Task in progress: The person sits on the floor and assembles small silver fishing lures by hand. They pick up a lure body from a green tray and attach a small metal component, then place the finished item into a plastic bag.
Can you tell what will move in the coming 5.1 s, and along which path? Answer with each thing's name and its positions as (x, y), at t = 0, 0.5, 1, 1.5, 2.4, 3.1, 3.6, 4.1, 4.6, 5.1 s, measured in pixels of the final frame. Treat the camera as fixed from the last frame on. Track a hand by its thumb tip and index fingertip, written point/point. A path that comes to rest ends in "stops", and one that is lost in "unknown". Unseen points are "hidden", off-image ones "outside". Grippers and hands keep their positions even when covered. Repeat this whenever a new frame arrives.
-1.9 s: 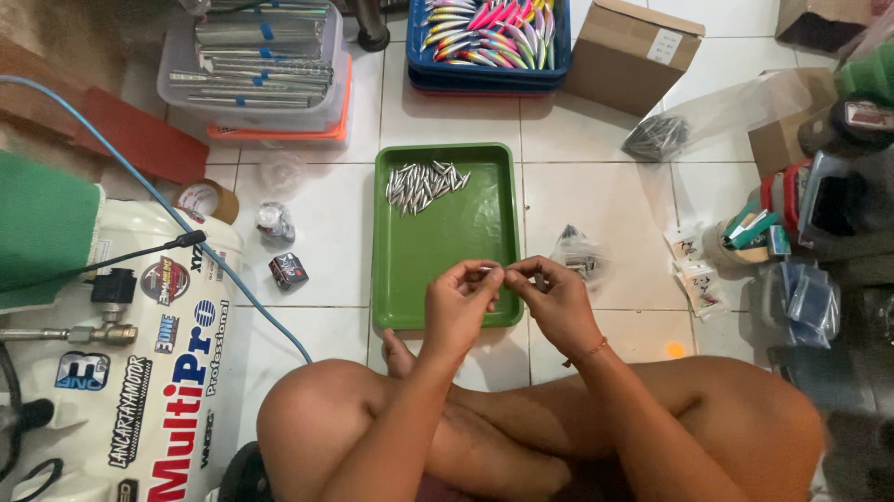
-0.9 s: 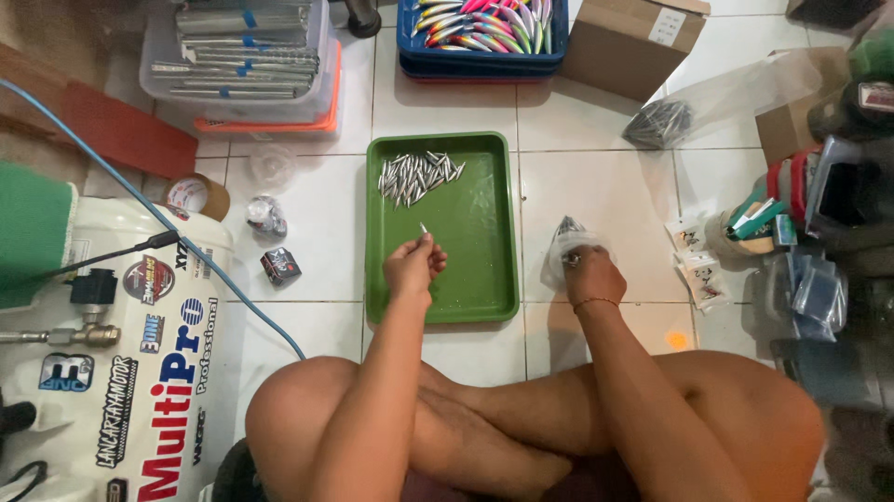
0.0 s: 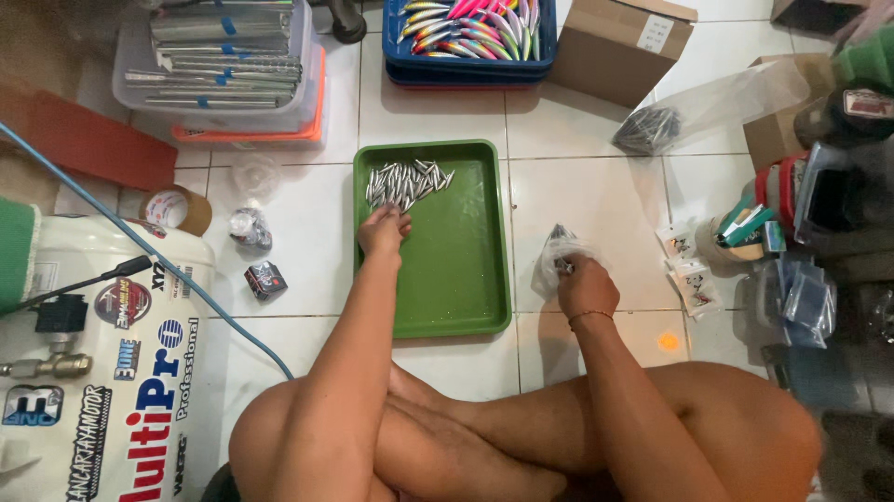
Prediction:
small silver lure: hidden (597, 240) (507, 288) (491, 279) (494, 282) (485, 279) (486, 284) (483, 276) (484, 286) (489, 301)
left hand: (393, 211)/(390, 207) (397, 183)/(401, 181) (509, 295)/(515, 290) (481, 284)/(485, 280) (489, 290)/(490, 290) (482, 285)/(478, 279) (491, 290)/(489, 287) (470, 278)/(477, 280) (475, 281)/(484, 291) (484, 295)/(485, 304)
right hand: (562, 273)/(562, 264) (601, 253)/(607, 251) (510, 291)/(508, 284) (507, 281)/(496, 267) (506, 271)/(499, 260) (499, 283)/(490, 269) (500, 282)/(490, 272) (505, 280)/(489, 268) (500, 287)/(486, 277) (497, 296)/(486, 292)

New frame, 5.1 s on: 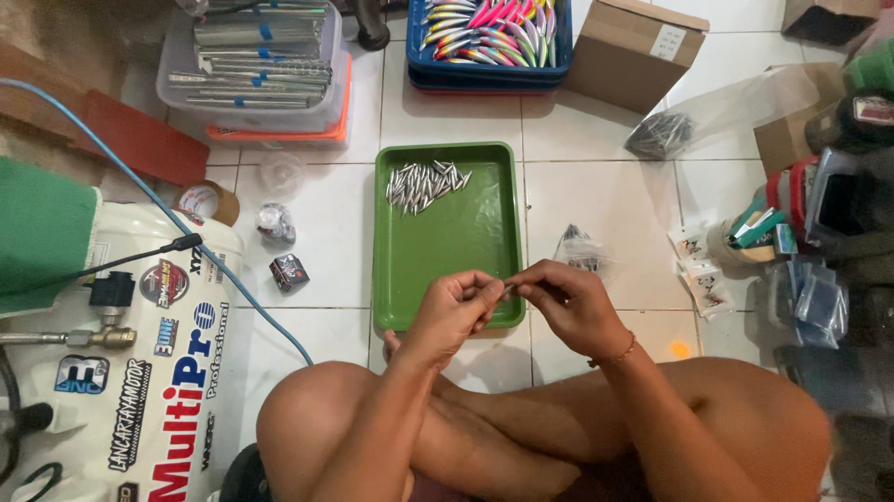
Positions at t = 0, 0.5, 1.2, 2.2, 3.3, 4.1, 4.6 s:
small silver lure: (507, 287) (500, 278) (504, 267) (505, 274) (487, 268) (513, 270) (511, 270)
left hand: (503, 283)/(502, 292) (499, 278)/(506, 283) (500, 272)/(500, 271) (506, 284)/(499, 287) (500, 276)/(490, 264) (507, 273)/(509, 275) (511, 277)/(514, 280)
right hand: (515, 282)/(506, 278) (518, 274)/(499, 263) (517, 266)/(507, 256) (515, 275)/(508, 264) stops

